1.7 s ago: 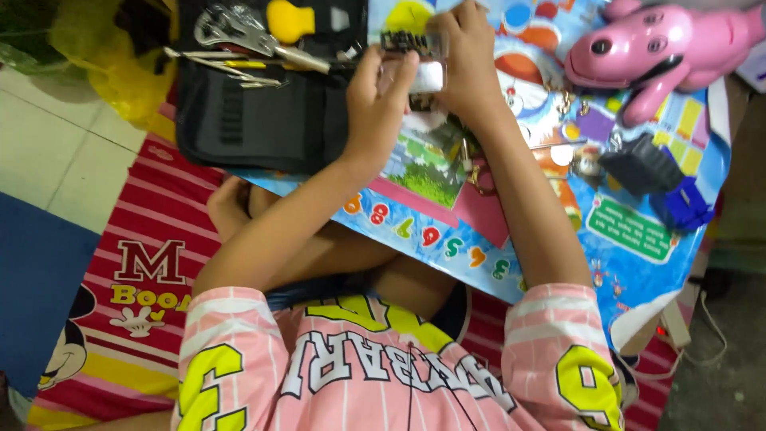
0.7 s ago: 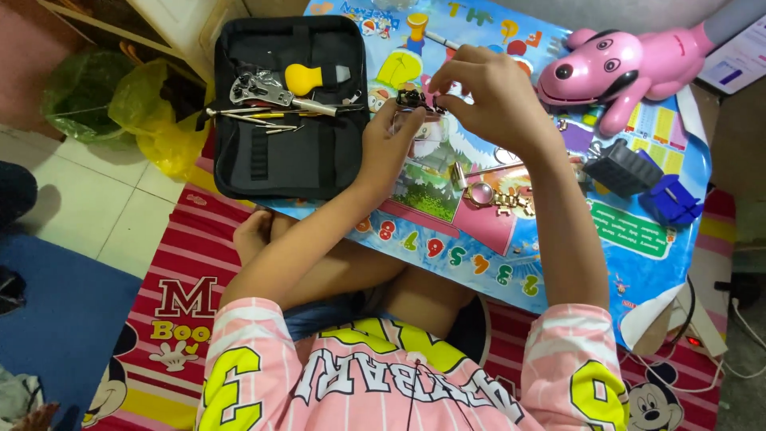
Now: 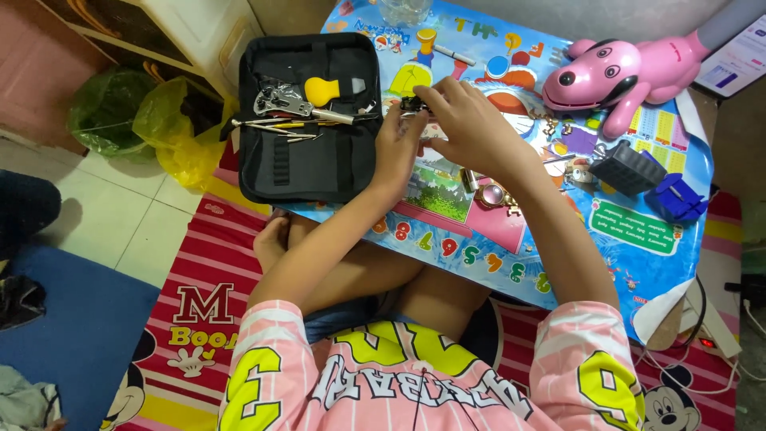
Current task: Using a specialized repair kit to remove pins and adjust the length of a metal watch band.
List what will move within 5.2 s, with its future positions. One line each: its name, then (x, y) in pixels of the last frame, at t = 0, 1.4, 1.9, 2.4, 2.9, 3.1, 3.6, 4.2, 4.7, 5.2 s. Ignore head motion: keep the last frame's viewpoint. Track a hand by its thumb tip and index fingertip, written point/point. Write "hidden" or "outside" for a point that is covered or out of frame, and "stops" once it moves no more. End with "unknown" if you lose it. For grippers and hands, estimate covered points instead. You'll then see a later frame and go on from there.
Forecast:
long clear plastic pin case: (415, 105) (435, 120) (432, 124) (428, 114) (358, 122) (345, 127) (313, 139) (320, 159) (316, 157) (332, 159)
left hand: (423, 115)/(422, 105) (414, 108)/(425, 107) (418, 112)/(420, 121) (412, 104)/(418, 112) (337, 106)/(341, 107) (300, 143)/(293, 146) (301, 139)/(288, 142) (301, 149)/(302, 164) (311, 152)/(287, 160) (323, 154)/(316, 152)
right hand: (432, 140)/(419, 91) (438, 93)/(428, 99) (435, 101)/(436, 122) (448, 88)/(435, 98) (371, 147)/(383, 143) (356, 137)/(355, 140) (350, 149)/(349, 149) (356, 148)/(353, 149) (355, 143)/(355, 148) (354, 141)/(353, 146)

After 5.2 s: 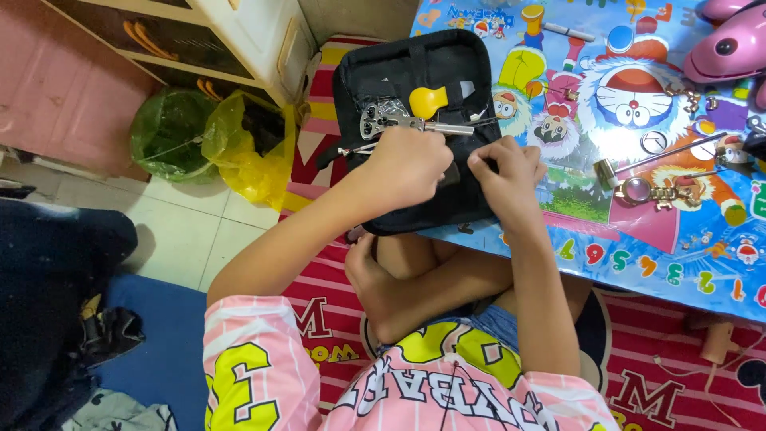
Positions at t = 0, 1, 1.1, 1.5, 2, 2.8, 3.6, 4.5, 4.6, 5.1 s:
black zippered tool case: (419, 132) (419, 132) (419, 132) (419, 132) (420, 133) (448, 134) (438, 138) (448, 140) stops
long clear plastic pin case: (449, 175) (452, 168) (452, 167) (453, 164) (461, 165) (508, 158) (495, 164) stops
left hand: (437, 170)/(428, 168) (439, 178)/(451, 152) (442, 181)/(454, 145) (415, 172)/(421, 153) (413, 165)/(419, 170) (477, 182)/(471, 161) (461, 198)/(449, 184) (401, 147)/(399, 130) (397, 153)/(395, 129) (398, 187)/(405, 136)
right hand: (472, 153)/(469, 158) (464, 167)/(462, 166) (459, 166)/(463, 167) (509, 157)/(487, 150) (494, 172)/(477, 161) (523, 177)/(521, 148) (538, 176)/(548, 137) (513, 179)/(515, 164) (477, 185)/(485, 188) (463, 182)/(467, 195)

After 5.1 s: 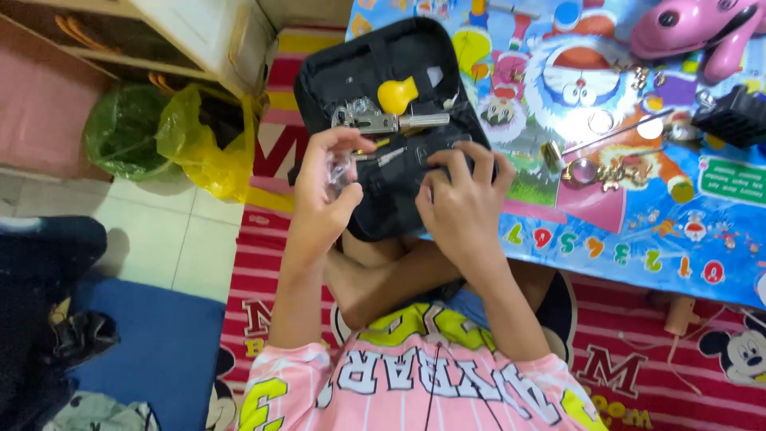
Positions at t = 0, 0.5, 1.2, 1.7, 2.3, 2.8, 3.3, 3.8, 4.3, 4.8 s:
black zippered tool case: (393, 127) (393, 127) (393, 127) (393, 127) (393, 127) (393, 127) (393, 127) (406, 138) (400, 132) (386, 128)
small clear plastic cap: (339, 175) (389, 201) (416, 216) (385, 229) (303, 244) (410, 288) (411, 292) (352, 282) (350, 280) (328, 293)
left hand: (358, 186)/(359, 134) (408, 212)/(407, 163) (421, 230)/(419, 184) (400, 226)/(368, 204) (332, 238)/(276, 226) (427, 288)/(412, 268) (425, 294)/(411, 272) (364, 279)/(356, 257) (361, 280)/(350, 255) (237, 270)/(238, 269)
right hand: (426, 176)/(430, 189) (460, 192)/(457, 196) (432, 217)/(437, 223) (445, 227)/(454, 222) (442, 249)/(445, 250) (424, 287)/(430, 288) (408, 289)/(412, 293) (434, 233)/(430, 221) (434, 185)/(440, 183) (421, 165)/(435, 161)

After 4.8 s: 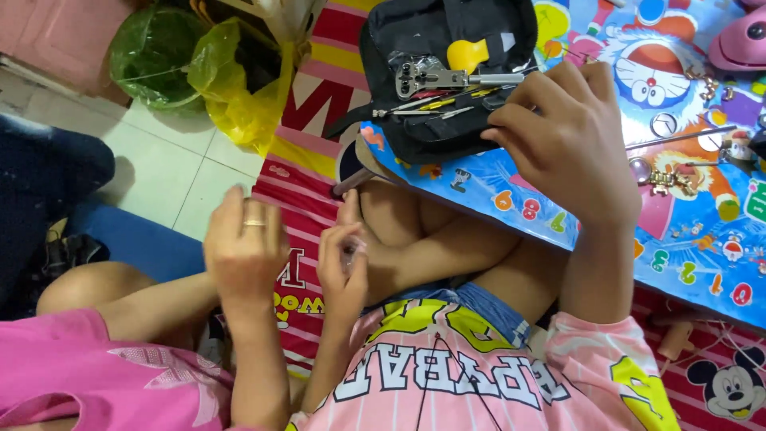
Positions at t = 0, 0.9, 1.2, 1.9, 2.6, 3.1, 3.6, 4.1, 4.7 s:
black zippered tool case: (452, 79) (443, 64) (434, 52) (445, 61) (462, 59) stops
small clear plastic cap: (351, 249) hidden hidden hidden hidden hidden (501, 203) (504, 211) (501, 211)
left hand: (262, 209)/(264, 208) (485, 142)/(478, 126) (484, 131)/(469, 117) (468, 163)/(474, 165) (507, 200)/(501, 198) (516, 191)/(516, 186) (527, 197)/(511, 154) (525, 201)/(511, 199) (522, 218)/(492, 192)
right hand: (480, 125)/(496, 123) (488, 118)/(502, 111) (488, 93)/(504, 88) (497, 131)/(510, 126) (506, 172)/(503, 158) (516, 182)/(517, 177) (526, 184)/(527, 192) (505, 196)/(503, 198) (527, 189)/(515, 201)

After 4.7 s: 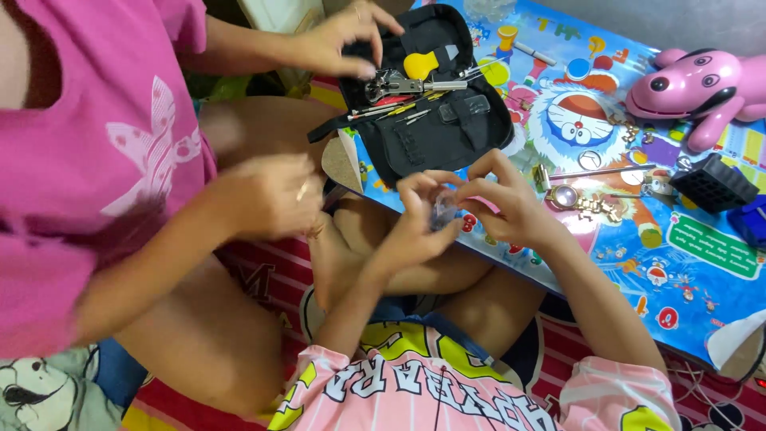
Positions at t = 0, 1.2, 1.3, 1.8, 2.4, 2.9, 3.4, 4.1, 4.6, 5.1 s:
small clear plastic cap: (443, 212) (438, 184) (440, 179) (474, 184) (479, 191) (486, 189) (486, 196) (480, 200) (479, 211) (484, 216)
left hand: (462, 222)/(433, 192) (442, 202)/(429, 160) (443, 196)/(431, 156) (477, 199)/(468, 164) (482, 204)/(481, 176) (489, 202)/(489, 178) (488, 209)/(488, 181) (475, 216)/(482, 190) (476, 227)/(482, 188) (476, 235)/(485, 196)
right hand: (464, 195)/(453, 202) (527, 99)/(528, 93) (521, 107)/(524, 102) (534, 122)/(537, 116) (501, 152)/(495, 153) (585, 161)/(570, 149) (631, 158)/(630, 140) (596, 143)/(590, 131) (493, 109)/(493, 98) (496, 92)/(491, 68)

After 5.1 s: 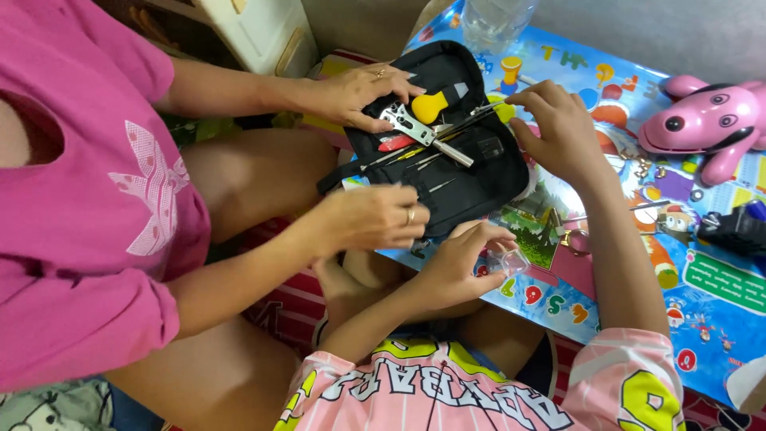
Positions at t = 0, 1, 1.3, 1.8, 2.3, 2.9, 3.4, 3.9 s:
small clear plastic cap: (509, 259) (503, 263) (511, 250) (515, 253) (525, 257) (519, 238) (521, 243) (558, 265)
metal tweezers: hidden (485, 110) (485, 110) (470, 119) (581, 136) (672, 108) outside (546, 48)
left hand: (500, 278)/(509, 239) (508, 275)/(516, 243) (512, 267)/(517, 233) (512, 267)/(522, 236) (520, 274)/(521, 236) (517, 258)/(515, 225) (505, 155)/(517, 165) (494, 168)/(516, 174)
right hand: (514, 125)/(510, 101) (525, 119)/(519, 102) (506, 117)/(501, 108) (493, 109)/(483, 111) (589, 138)/(587, 127) (689, 111)/(695, 108) (748, 80)/(759, 87) (519, 65)/(527, 55)

